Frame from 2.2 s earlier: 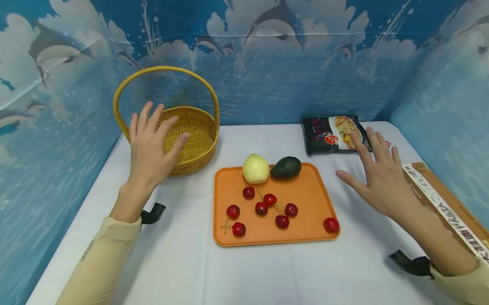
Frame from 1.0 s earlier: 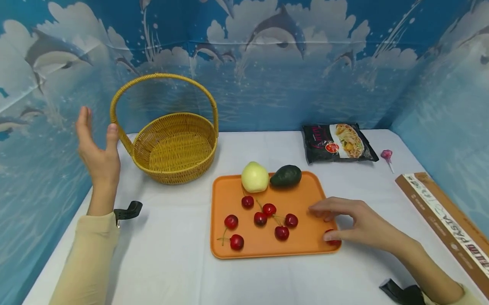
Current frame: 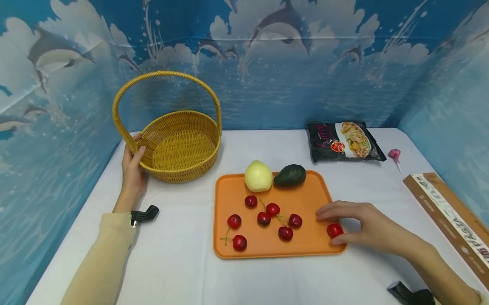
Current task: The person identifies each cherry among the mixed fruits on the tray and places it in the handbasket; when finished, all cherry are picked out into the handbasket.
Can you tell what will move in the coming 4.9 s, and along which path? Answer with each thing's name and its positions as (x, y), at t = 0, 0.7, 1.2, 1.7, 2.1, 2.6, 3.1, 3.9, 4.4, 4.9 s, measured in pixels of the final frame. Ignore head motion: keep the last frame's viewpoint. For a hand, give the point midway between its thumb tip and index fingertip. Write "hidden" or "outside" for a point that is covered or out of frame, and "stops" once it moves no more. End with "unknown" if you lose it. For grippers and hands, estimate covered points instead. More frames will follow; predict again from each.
red cherry: (335, 230) (331, 226) (327, 225) (321, 216) (299, 202) (263, 178) (218, 158) (185, 162) (160, 160) (160, 160)
right hand: (329, 228) (331, 229) (329, 228) (327, 218) (306, 202) (274, 176) (232, 153) (199, 156) (204, 156) (220, 170)

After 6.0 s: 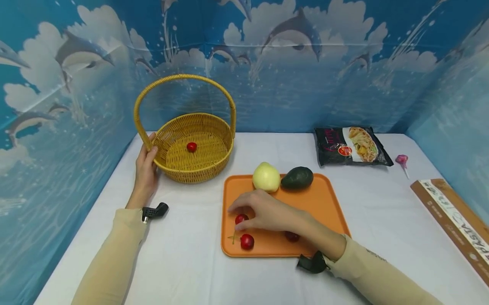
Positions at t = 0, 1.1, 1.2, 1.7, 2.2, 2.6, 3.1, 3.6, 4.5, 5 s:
red cherry: (241, 220) (240, 216) (240, 215) (235, 207) (227, 182) (218, 155) (208, 152) (207, 147) stops
right hand: (239, 222) (243, 221) (242, 221) (237, 212) (229, 185) (218, 158) (209, 153) (211, 147) (238, 160) (265, 177)

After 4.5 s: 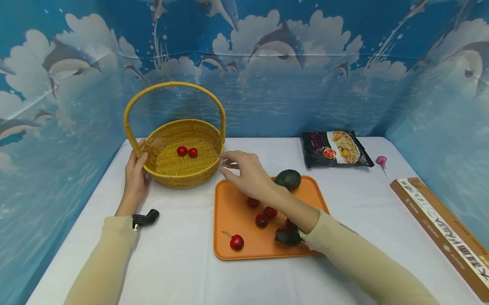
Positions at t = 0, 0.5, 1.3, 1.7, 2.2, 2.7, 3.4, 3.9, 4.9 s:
red cherry: (270, 212) (270, 212) (270, 212) (270, 212) (267, 217) (266, 216) (263, 195) (235, 168) (207, 157)
right hand: (228, 163) (255, 179) (280, 201) (282, 215) (273, 218) (271, 218) (269, 198) (242, 170) (215, 152)

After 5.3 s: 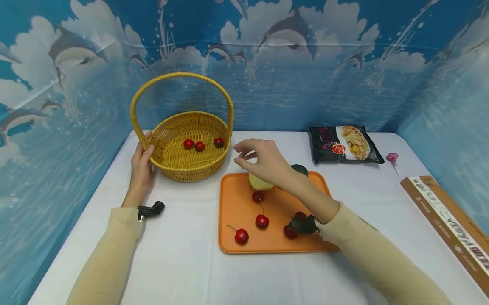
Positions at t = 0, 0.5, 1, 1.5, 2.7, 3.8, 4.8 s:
red cherry: (262, 221) (262, 221) (262, 221) (262, 221) (271, 217) (262, 198) (236, 162)
right hand: (242, 156) (255, 179) (261, 205) (262, 219) (270, 222) (263, 202) (237, 164)

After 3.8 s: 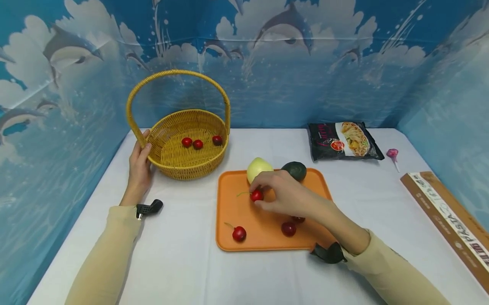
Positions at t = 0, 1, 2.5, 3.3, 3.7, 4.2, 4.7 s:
red cherry: (257, 196) (231, 160) (166, 150) stops
right hand: (260, 199) (234, 162) (231, 160) (245, 191) (245, 205) (245, 224) (242, 233)

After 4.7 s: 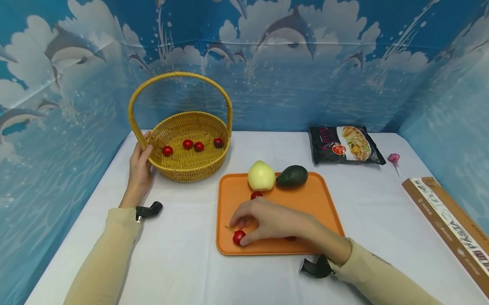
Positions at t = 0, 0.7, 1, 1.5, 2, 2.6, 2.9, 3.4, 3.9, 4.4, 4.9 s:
red cherry: (239, 237) (234, 233) (234, 233) (235, 233) (237, 218) (231, 173) (220, 157) (207, 155) (221, 163) stops
right hand: (243, 236) (240, 236) (240, 236) (240, 237) (241, 221) (236, 175) (225, 160) (214, 154) (229, 156) (254, 179) (258, 197)

